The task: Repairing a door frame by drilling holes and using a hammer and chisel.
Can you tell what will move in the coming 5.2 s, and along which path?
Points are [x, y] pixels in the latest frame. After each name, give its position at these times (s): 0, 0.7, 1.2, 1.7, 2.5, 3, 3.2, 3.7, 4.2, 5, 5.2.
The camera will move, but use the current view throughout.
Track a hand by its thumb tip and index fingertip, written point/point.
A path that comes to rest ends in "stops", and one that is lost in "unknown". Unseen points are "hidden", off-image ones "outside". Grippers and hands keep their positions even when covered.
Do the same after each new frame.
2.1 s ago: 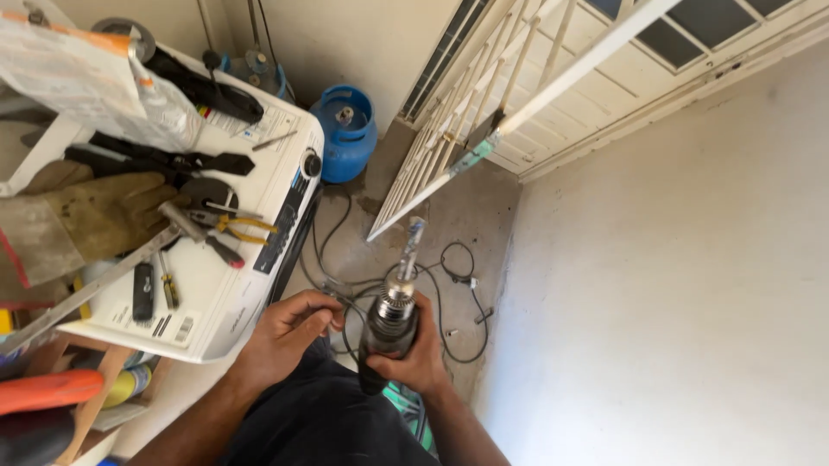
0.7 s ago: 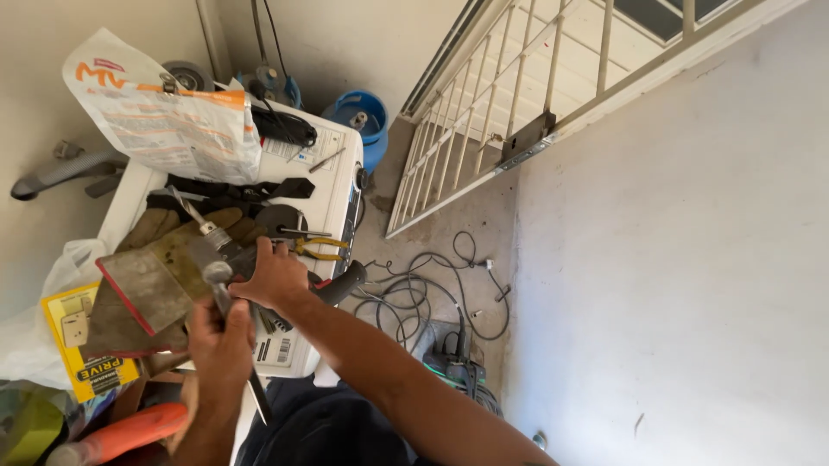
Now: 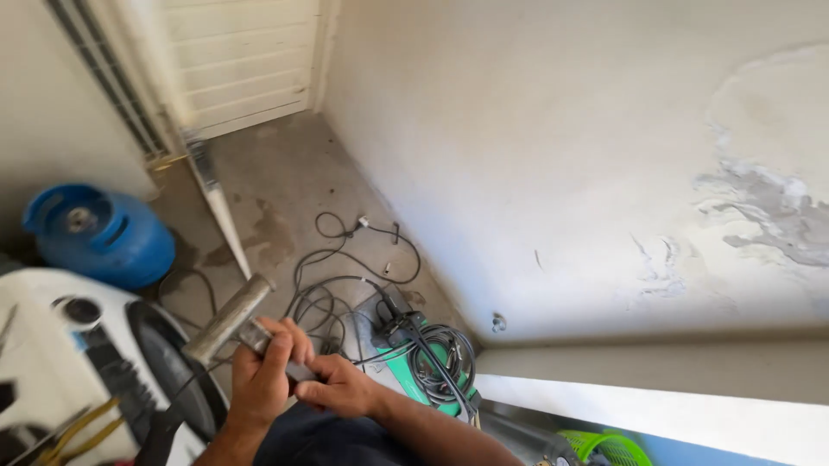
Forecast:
T-shaped metal hammer: [250, 335] [389, 85] outside outside outside outside outside outside outside outside outside
left hand: [284, 333]/[286, 352] [387, 136]/[401, 147] outside outside outside outside outside outside outside stops
right hand: [298, 389]/[311, 400] [389, 184]/[394, 186] [363, 13]/[367, 21] outside outside outside outside outside outside outside outside

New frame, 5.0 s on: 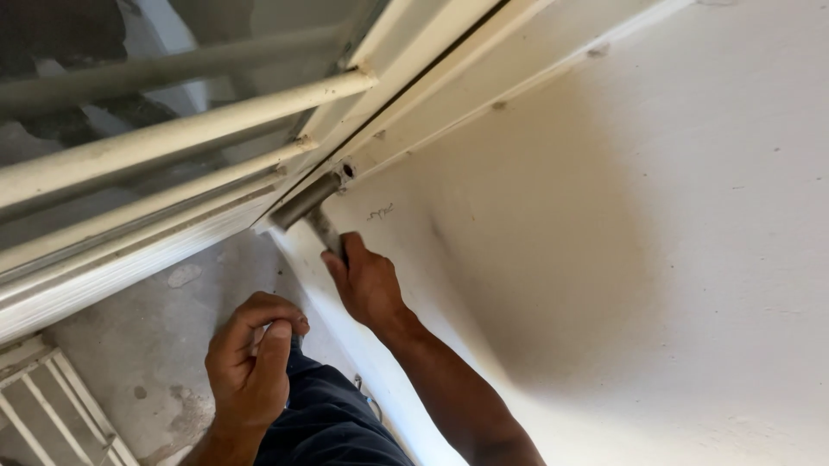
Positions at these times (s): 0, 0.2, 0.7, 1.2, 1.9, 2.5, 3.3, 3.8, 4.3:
T-shaped metal hammer: [320, 221] [334, 219] [328, 213] [323, 218] [325, 219] [313, 228] [337, 205] [324, 221] [319, 349]
left hand: [281, 321]/[301, 320] [280, 324]/[299, 321] [279, 330]/[300, 330] [276, 333]/[294, 330] [273, 337]/[292, 333] [271, 342]/[289, 337] [271, 363]/[291, 360] [294, 388]/[309, 386] [254, 444]/[259, 420]
right hand: [326, 255]/[339, 255] [337, 251]/[348, 254] [331, 245]/[346, 245] [328, 247]/[341, 249] [329, 248]/[344, 250] [325, 258]/[342, 257] [346, 239]/[360, 245] [335, 255]/[351, 260] [331, 384]/[341, 363]

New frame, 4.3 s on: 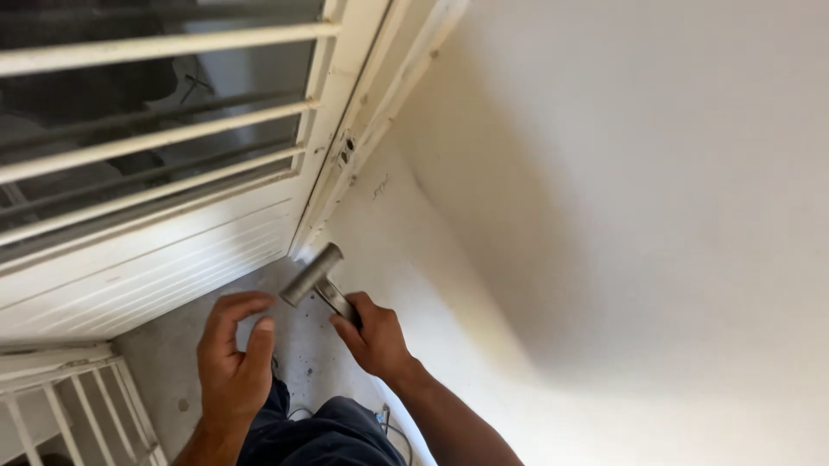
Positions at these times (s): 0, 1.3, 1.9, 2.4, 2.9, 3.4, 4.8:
T-shaped metal hammer: [326, 290] outside outside outside outside [273, 439] [274, 186]
white barred metal gate: [78, 414] [78, 414] hidden outside outside [236, 314] [211, 110]
small bunch of keys: hidden hidden hidden hidden outside hidden [316, 182]
left hand: [265, 319]/[269, 303] outside outside outside outside [308, 422]/[314, 453] [266, 189]/[271, 169]
right hand: [334, 317]/[345, 308] outside outside outside outside [291, 307]/[297, 259] [316, 177]/[330, 173]

